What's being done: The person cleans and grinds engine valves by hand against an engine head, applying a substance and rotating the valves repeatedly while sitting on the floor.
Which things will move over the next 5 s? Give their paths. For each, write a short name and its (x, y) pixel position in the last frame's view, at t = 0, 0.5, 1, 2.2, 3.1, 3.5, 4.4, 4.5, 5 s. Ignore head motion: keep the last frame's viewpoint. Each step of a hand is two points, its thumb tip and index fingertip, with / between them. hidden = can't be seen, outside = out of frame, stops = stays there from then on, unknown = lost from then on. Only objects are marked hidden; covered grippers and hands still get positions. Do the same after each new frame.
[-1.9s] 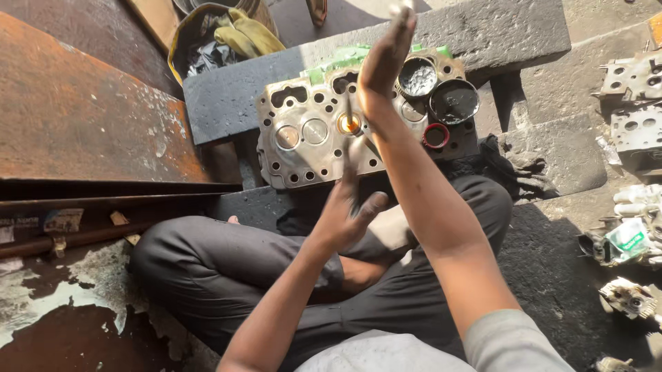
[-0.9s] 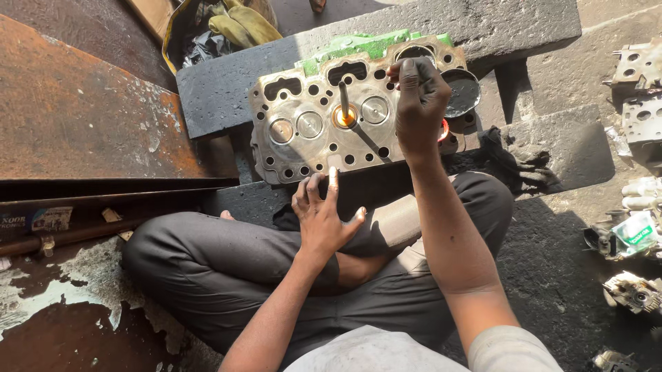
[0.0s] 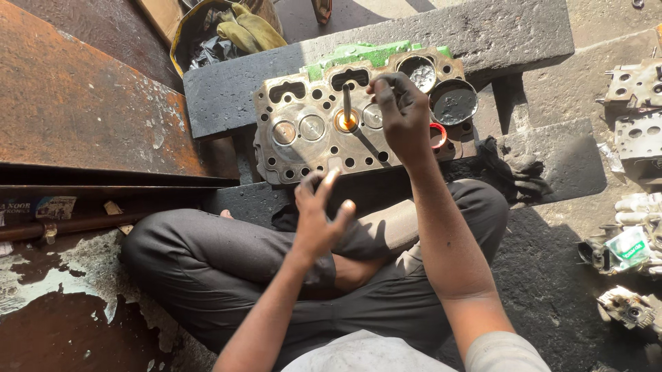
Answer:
left hand: (350, 208)/(337, 171) (323, 153)/(327, 117) (324, 154)/(325, 114) (331, 158)/(327, 112) (331, 227)/(325, 222) (335, 221)/(330, 212) (330, 78)/(335, 37) (347, 96)/(339, 61) (340, 67)/(349, 30)
right hand: (380, 82)/(371, 83) (346, 113)/(345, 80) (340, 106)/(344, 91) (341, 114)/(339, 94) (336, 113)/(344, 80) (348, 119)/(342, 82) (373, 69)/(362, 53) (371, 74)/(359, 59) (374, 77)/(365, 60)

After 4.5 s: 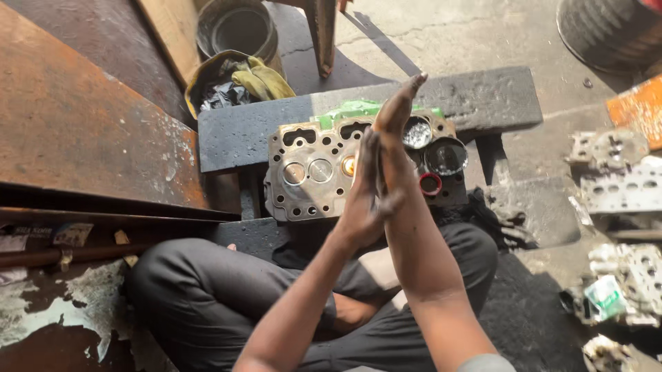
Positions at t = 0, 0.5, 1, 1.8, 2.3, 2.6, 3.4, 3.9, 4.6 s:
valve lapping stick with orange suction cup: (364, 161) (355, 148) (333, 154) (350, 152) (358, 154) (370, 149) (346, 162) (352, 161) (350, 156)
left hand: (362, 146)/(354, 114) (358, 120)/(365, 89) (338, 98)/(362, 74) (331, 116)/(343, 85) (334, 110)/(348, 82) (370, 143)/(371, 100) (243, 165)/(250, 159) (252, 166)/(258, 161) (253, 163)/(262, 159)
right hand: (377, 125)/(366, 110) (380, 127)/(370, 111) (375, 126)/(366, 109) (374, 112)/(375, 96) (379, 123)/(375, 106) (402, 87)/(420, 72) (359, 145)/(354, 136) (368, 147)/(369, 144) (364, 147)/(372, 139)

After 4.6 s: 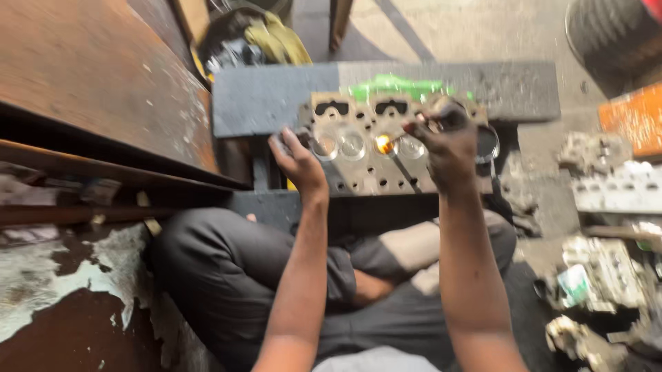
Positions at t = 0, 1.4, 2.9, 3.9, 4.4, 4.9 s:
left hand: (284, 132)/(292, 128) (291, 131)/(299, 126) (332, 140)/(332, 134) (365, 232)/(366, 190) (371, 233)/(374, 196) (366, 176)/(368, 138)
right hand: (413, 128)/(423, 121) (421, 128)/(422, 111) (391, 145)/(408, 139) (429, 133)/(429, 138) (424, 134)/(426, 137) (394, 148)/(409, 119)

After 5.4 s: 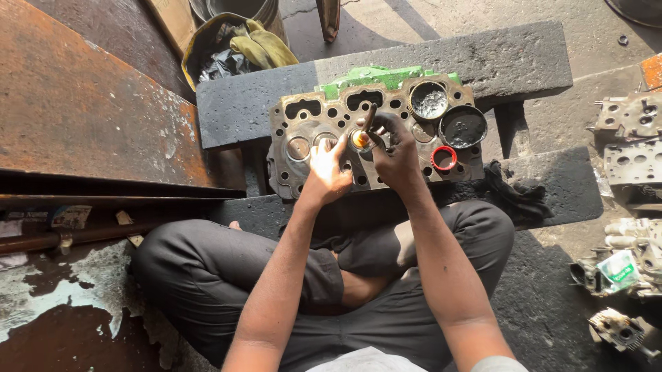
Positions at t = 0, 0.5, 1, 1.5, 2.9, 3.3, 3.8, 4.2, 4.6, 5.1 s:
valve lapping stick with orange suction cup: (367, 123) (363, 127) (365, 133) (373, 136) (372, 124) (372, 126) (370, 123) (373, 131) (377, 123) (375, 130)
left hand: (346, 171)/(343, 132) (330, 179)/(321, 134) (342, 243)/(336, 240) (348, 240)/(339, 229) (384, 117)/(370, 114) (379, 120)/(372, 114) (379, 123)/(370, 118) (390, 123)/(376, 118) (381, 119)/(389, 107) (383, 122)/(373, 116)
right hand: (364, 135)/(363, 119) (371, 146)/(366, 123) (356, 145)/(365, 132) (381, 142)/(388, 129) (406, 142)/(423, 115) (404, 143)/(422, 118) (386, 172)/(382, 135) (383, 180)/(379, 138) (385, 178)/(380, 137) (381, 181)/(387, 137)

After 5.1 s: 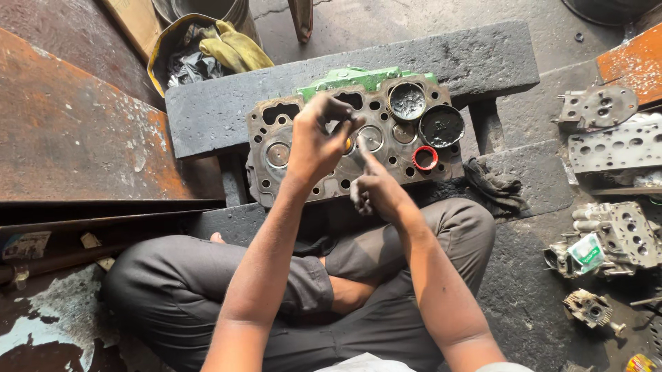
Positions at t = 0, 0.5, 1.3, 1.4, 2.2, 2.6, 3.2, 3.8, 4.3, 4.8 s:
valve lapping stick with orange suction cup: (350, 129) (349, 124) (349, 128) (353, 121) (341, 123) (344, 126) (351, 133) (357, 139) (352, 145) hidden
left hand: (357, 121)/(347, 115) (350, 121)/(361, 106) (352, 121)/(361, 109) (353, 123)/(363, 108) (365, 123)/(345, 108) (360, 125)/(350, 120) (329, 84)/(346, 45) (351, 128)/(372, 107) (374, 152)/(352, 103) (338, 113)/(348, 79)
right hand: (359, 181)/(362, 135) (358, 183)/(360, 137) (366, 174)/(358, 134) (362, 177)/(359, 135) (305, 257)/(307, 250) (303, 253)/(306, 239) (384, 74)/(375, 71) (405, 68)/(403, 57) (396, 75)/(394, 59) (381, 104)/(378, 85)

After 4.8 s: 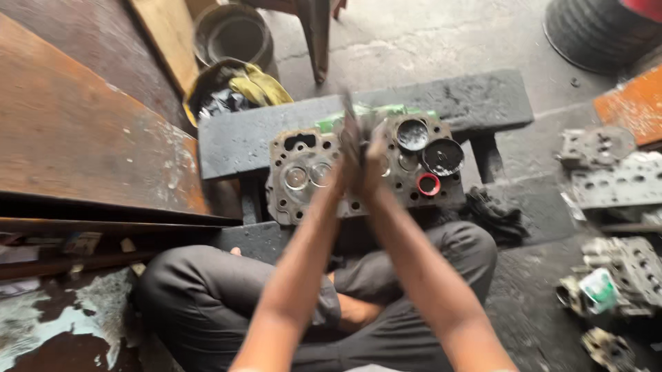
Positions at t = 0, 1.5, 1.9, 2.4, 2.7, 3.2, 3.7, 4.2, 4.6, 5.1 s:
valve lapping stick with orange suction cup: hidden (357, 152) (353, 160) (350, 156) (348, 157) (355, 165) (361, 156) (353, 161) (361, 159) (350, 166)
left hand: (348, 133)/(357, 106) (263, 157)/(264, 143) (246, 163)/(245, 156) (251, 165)/(251, 159) (257, 167)/(258, 162) (259, 165)/(260, 159) (262, 162)/(262, 157) (265, 164)/(266, 159) (268, 166)/(269, 161) (261, 162)/(269, 156)
right hand: (386, 129)/(383, 113) (359, 136)/(352, 123) (372, 142)/(360, 136) (370, 139)/(361, 135) (357, 143)/(351, 140) (367, 139)/(362, 142) (359, 138)/(356, 132) (353, 153)/(359, 143) (370, 145)/(356, 141) (348, 159)/(357, 131)

